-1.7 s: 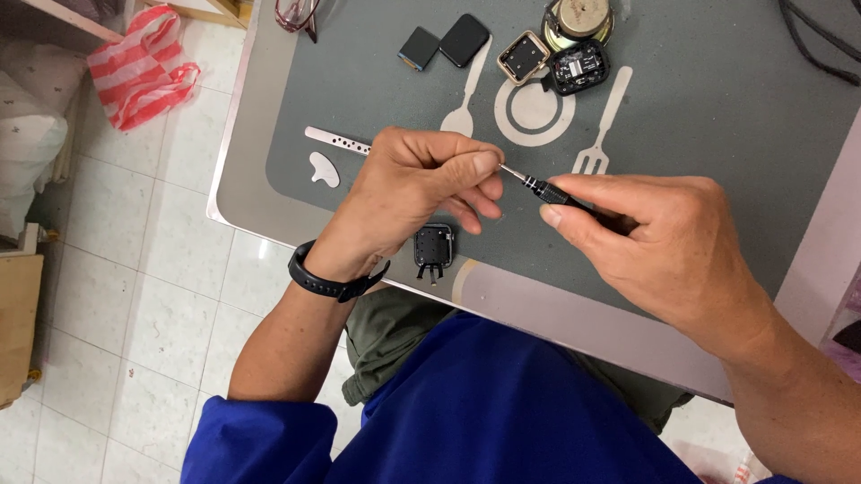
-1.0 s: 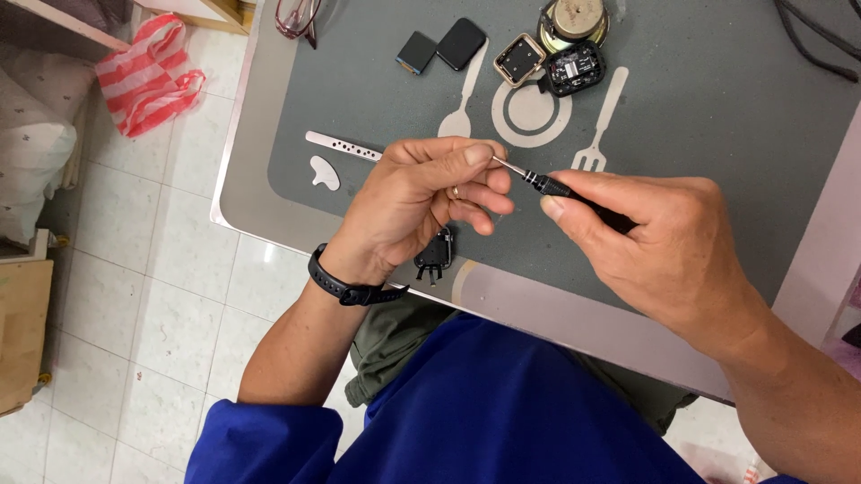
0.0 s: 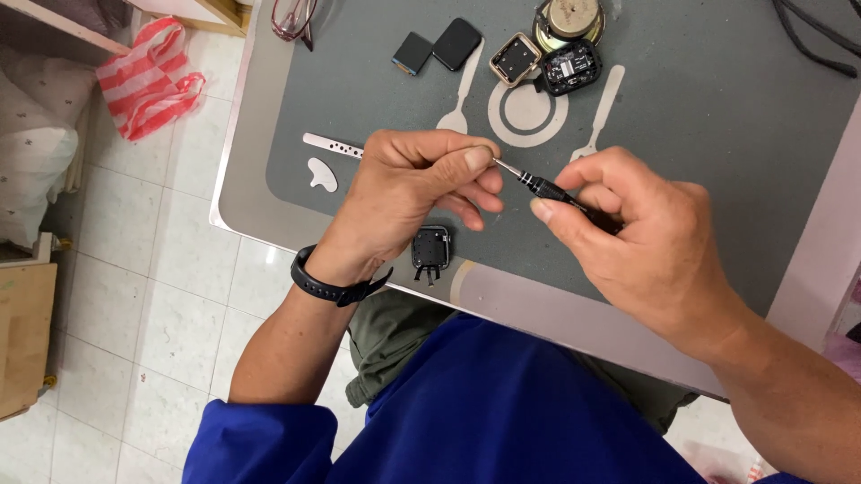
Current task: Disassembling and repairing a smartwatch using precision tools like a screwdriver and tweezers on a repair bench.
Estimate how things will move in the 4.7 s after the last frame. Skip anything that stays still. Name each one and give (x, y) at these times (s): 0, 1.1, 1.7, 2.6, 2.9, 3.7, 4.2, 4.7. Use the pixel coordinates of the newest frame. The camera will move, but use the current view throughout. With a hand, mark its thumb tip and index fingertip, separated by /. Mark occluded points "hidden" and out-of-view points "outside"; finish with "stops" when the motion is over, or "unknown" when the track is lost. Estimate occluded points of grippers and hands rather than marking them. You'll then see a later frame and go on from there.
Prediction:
tiny metal watch component: hidden hidden (452, 191) (465, 166) (471, 168) stops
left hand: (486, 155)/(503, 157) (458, 189)/(428, 205) (447, 191)/(427, 213) (460, 182)/(468, 149) (463, 188)/(476, 160) (469, 190)/(479, 160) (471, 189)/(478, 159) (473, 190)/(480, 167)
right hand: (543, 201)/(571, 194) (562, 186)/(576, 177) (554, 193)/(557, 180) (543, 197)/(554, 185) (539, 201)/(548, 188) stops

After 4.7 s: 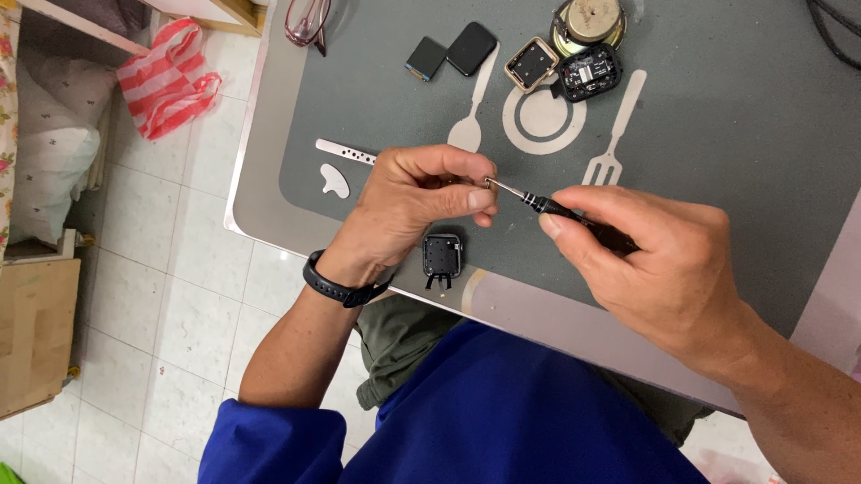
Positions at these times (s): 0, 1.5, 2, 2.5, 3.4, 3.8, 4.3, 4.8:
black precision screwdriver: (558, 211) (554, 225) (551, 226) stops
tiny metal watch component: (486, 181) (478, 207) (475, 206) (476, 214) stops
left hand: (485, 199)/(493, 174) (481, 221)/(491, 202) (478, 222)/(489, 200) (478, 227)/(491, 206) stops
right hand: (553, 215)/(559, 202) (532, 245)/(545, 214) (532, 242)/(548, 216) (545, 224)/(542, 229) (524, 262)/(532, 222) (524, 256)/(537, 221) (543, 226)/(542, 246) (534, 240)/(524, 211)

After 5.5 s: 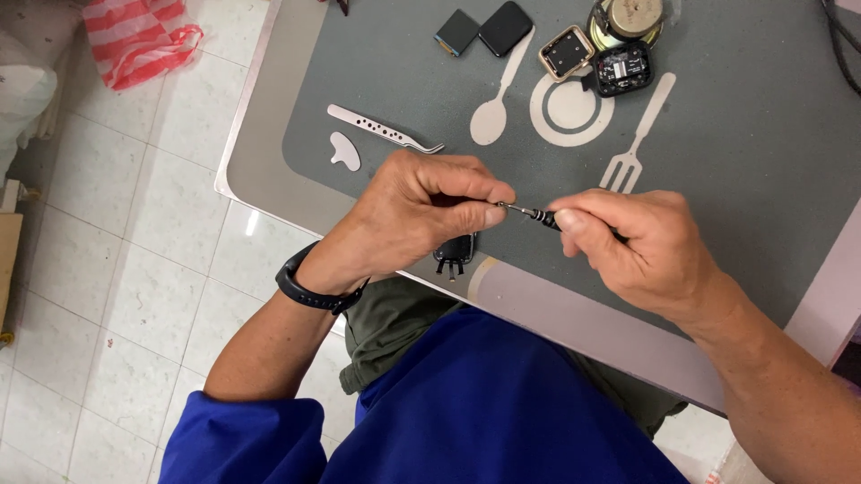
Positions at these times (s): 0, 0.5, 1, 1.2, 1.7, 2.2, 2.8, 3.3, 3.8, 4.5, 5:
black precision screwdriver: (566, 223) (569, 219) (572, 218) (575, 210) (612, 187) (622, 176) (622, 178) (584, 195) stops
tiny metal watch component: (500, 203) (505, 195) (502, 187) (499, 180) (555, 193) (560, 198) (563, 201) (521, 139) (537, 151) stops
left hand: (504, 216)/(519, 198) (507, 207)/(523, 186) (508, 194)/(510, 182) (502, 183)/(510, 173) (542, 193)/(570, 180) (559, 205)/(578, 179) (533, 201)/(558, 196) (513, 152)/(532, 151) (526, 167)/(544, 148) (530, 164)/(546, 143) (533, 166)/(551, 143)
right hand: (569, 213)/(551, 216) (543, 233)/(552, 206) (549, 227)/(553, 208) (555, 218)/(556, 200) (563, 199)/(559, 196) (574, 199)/(582, 221) (573, 197)/(580, 218) (579, 210)/(577, 185) stops

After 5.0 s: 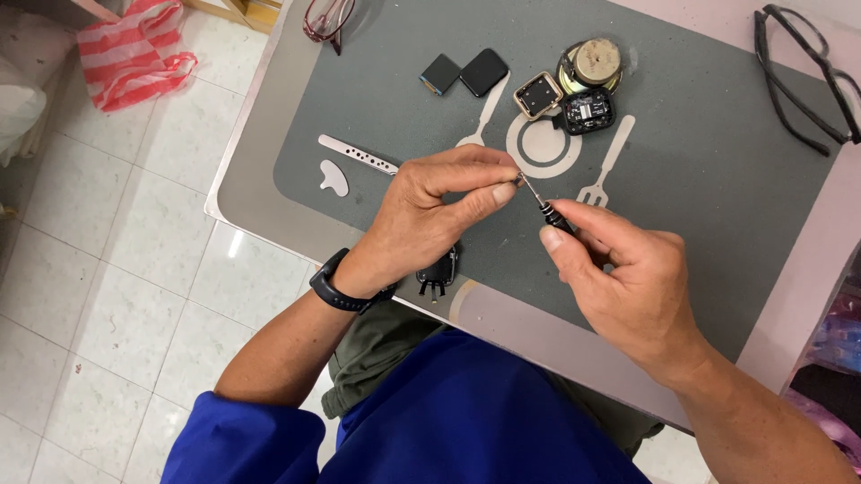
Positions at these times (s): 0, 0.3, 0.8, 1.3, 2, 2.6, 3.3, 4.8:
black precision screwdriver: (558, 223) (560, 223) (558, 221) (548, 221) (546, 223) (542, 229) (549, 241) (543, 234)
left hand: (509, 193)/(524, 173) (507, 192)/(519, 173) (495, 183)/(508, 175) (495, 187)/(504, 181) (495, 191)/(505, 182) (491, 200)/(502, 190) (487, 201)/(498, 190) (475, 201)/(488, 193)
right hand: (551, 233)/(552, 207) (550, 231)/(550, 208) (551, 227)/(550, 218) (553, 217)/(533, 241) (548, 222)/(533, 239) (552, 219)/(522, 237) (520, 238)/(545, 211) (530, 233)/(542, 233)

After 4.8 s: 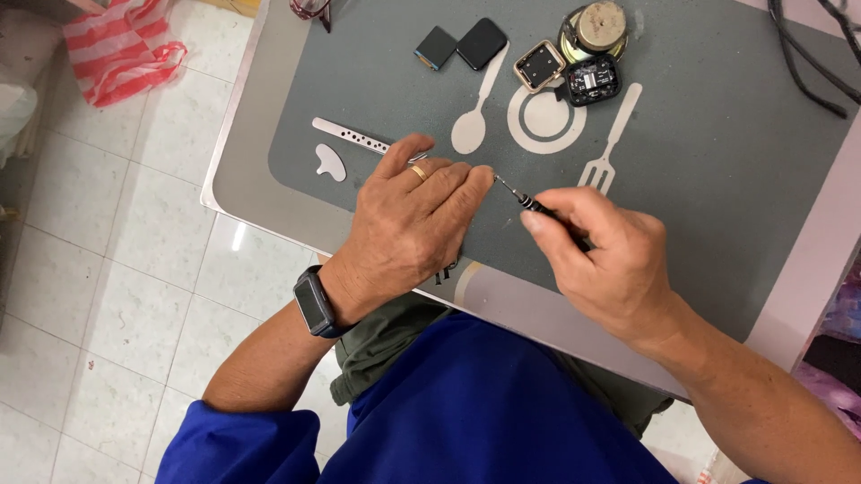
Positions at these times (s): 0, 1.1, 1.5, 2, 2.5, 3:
left hand: (472, 182)/(486, 173) (479, 177)/(484, 166) (478, 183)/(497, 174) (479, 178)/(499, 173) (484, 195)/(501, 181) (470, 194)/(487, 181)

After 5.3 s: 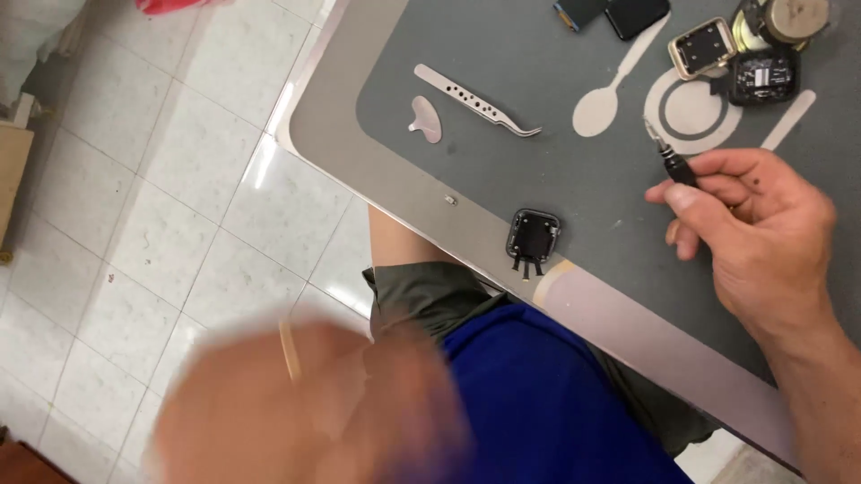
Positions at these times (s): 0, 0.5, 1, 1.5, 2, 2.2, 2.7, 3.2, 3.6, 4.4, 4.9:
black precision screwdriver: (679, 169) (686, 176) (679, 185) (670, 181) (658, 175) (658, 175) (658, 175) hidden hidden hidden hidden
curved silver tweezers: (475, 102) (475, 102) (506, 99) (775, 186) (755, 183) (702, 180) (668, 189) (769, 174) (820, 173) (711, 196) (721, 198)
tiny metal watch component: (451, 199) (451, 199) (451, 199) (451, 199) (451, 199) (450, 210) (543, 195) (682, 174) (710, 181) (685, 155) (695, 160)
left hand: (385, 297)/(407, 307) (443, 198)/(443, 207) (486, 88)/(467, 119) (731, 218)/(755, 197) (442, 190)/(429, 202) (450, 194)/(415, 215) (514, 163)/(519, 157) (686, 194)/(697, 180) (708, 202)/(726, 171) (677, 157)/(691, 157) (692, 168)/(708, 162)
right hand: (675, 189)/(691, 175) (681, 178)/(693, 176) (673, 179)/(685, 174) (750, 216)/(751, 133) (783, 128)/(723, 124) (695, 169)/(676, 130) (666, 198)/(638, 191) (696, 172)/(673, 190) (739, 170)/(717, 197) (716, 186)/(681, 222) (728, 189)/(685, 226)

